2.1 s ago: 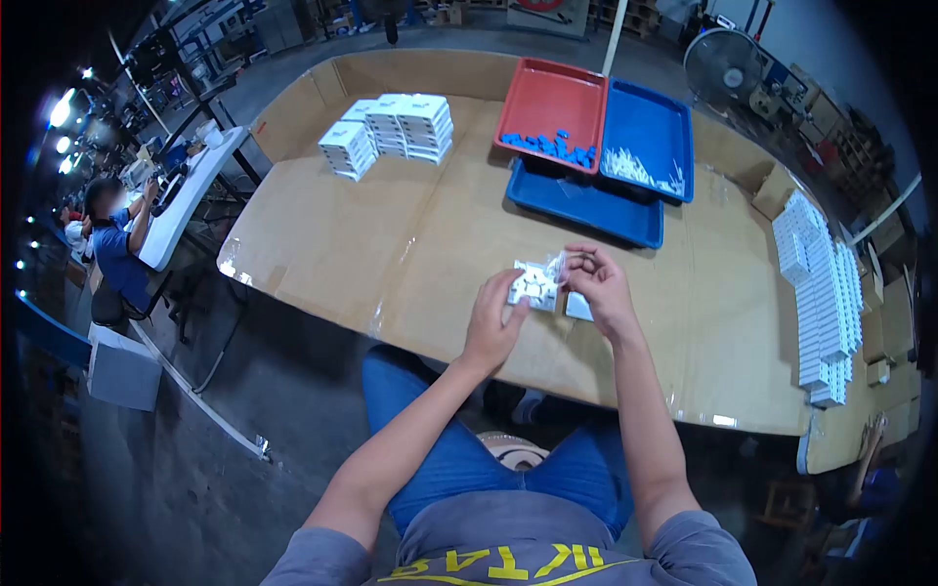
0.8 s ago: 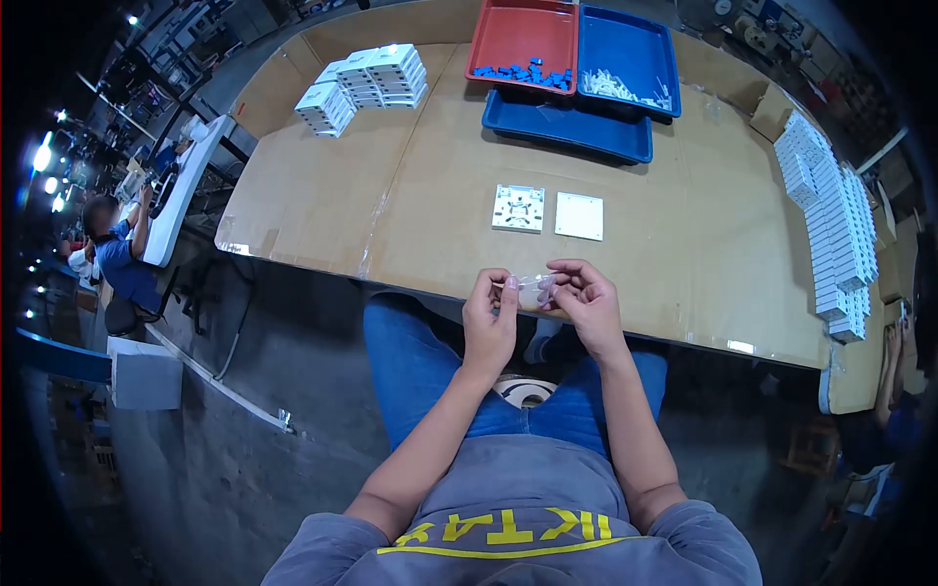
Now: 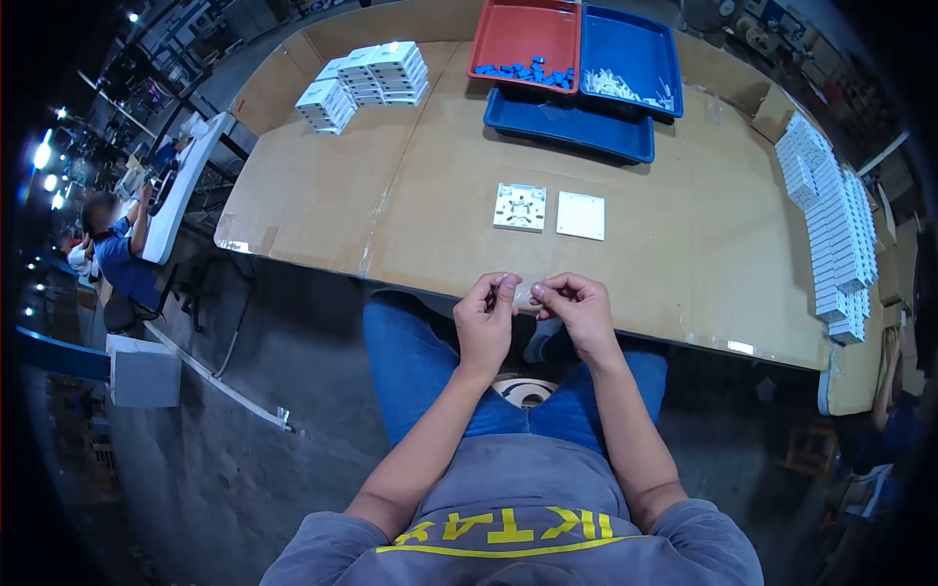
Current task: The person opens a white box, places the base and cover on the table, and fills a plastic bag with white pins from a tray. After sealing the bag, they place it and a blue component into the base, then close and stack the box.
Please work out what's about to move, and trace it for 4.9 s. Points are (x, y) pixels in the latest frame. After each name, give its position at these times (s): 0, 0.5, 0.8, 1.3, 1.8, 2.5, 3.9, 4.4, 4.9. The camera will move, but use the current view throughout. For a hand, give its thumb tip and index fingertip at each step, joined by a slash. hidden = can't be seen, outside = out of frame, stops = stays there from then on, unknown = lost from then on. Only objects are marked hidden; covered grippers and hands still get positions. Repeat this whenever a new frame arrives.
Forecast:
small clear plastic bag: (525, 297) (521, 291) (519, 295) (535, 276) (532, 302) (531, 299) (519, 304) (524, 328) (526, 317)
left hand: (512, 278)/(513, 279) (507, 280)/(514, 282) (504, 279)/(516, 282) (484, 277)/(489, 278) (536, 305)/(534, 293) (522, 292)/(521, 290) (532, 318)/(525, 288) (525, 301)/(545, 322) (524, 292)/(546, 305)
right hand: (537, 288)/(538, 288) (533, 291)/(530, 289) (538, 288)/(533, 288) (555, 279)/(558, 274) (544, 284)/(543, 287) (542, 289)/(545, 290) (542, 294)/(535, 291) (549, 290)/(523, 299) (534, 285)/(509, 296)

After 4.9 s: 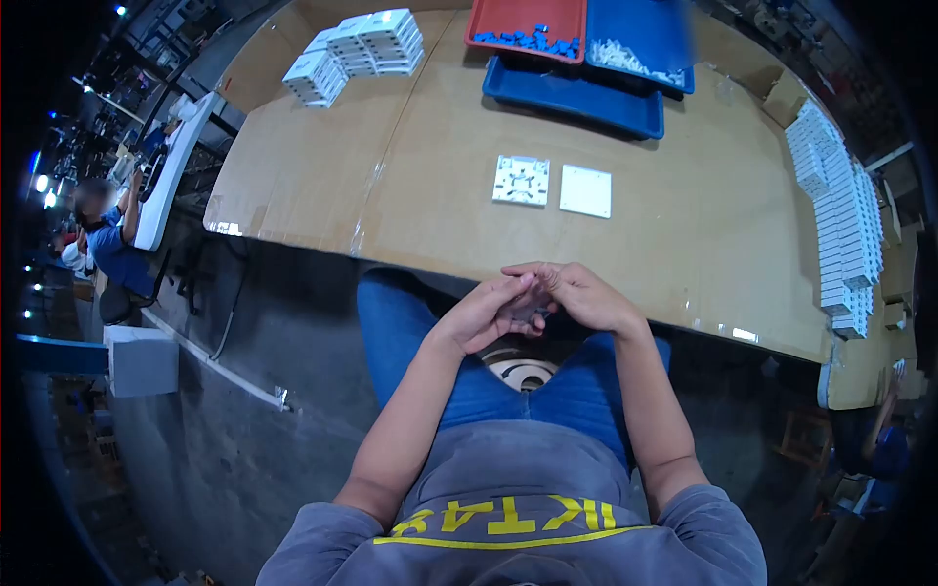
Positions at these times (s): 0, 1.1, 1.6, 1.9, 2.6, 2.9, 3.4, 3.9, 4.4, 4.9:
small clear plastic bag: (528, 300) (562, 220) (561, 218) (562, 215) (564, 213) (559, 219) (566, 212) stops
small bunch of white pins: hidden hidden hidden hidden hidden (612, 57) (613, 21) (596, 166) (573, 186) (562, 198)
left hand: (525, 273)/(549, 287) (544, 194)/(576, 208) (547, 194)/(578, 212) (550, 193)/(581, 209) (551, 191)/(584, 208) (551, 190)/(585, 206) (550, 188)/(584, 203) stops
right hand: (537, 268)/(509, 278) (629, 57)/(628, 53) (645, 62)/(639, 55) (643, 52)/(635, 50) (617, 64)/(616, 60) (616, 63)/(619, 63) (623, 19)/(612, 22) (595, 169)/(592, 167) (580, 185)/(579, 183) (564, 182)/(561, 198)

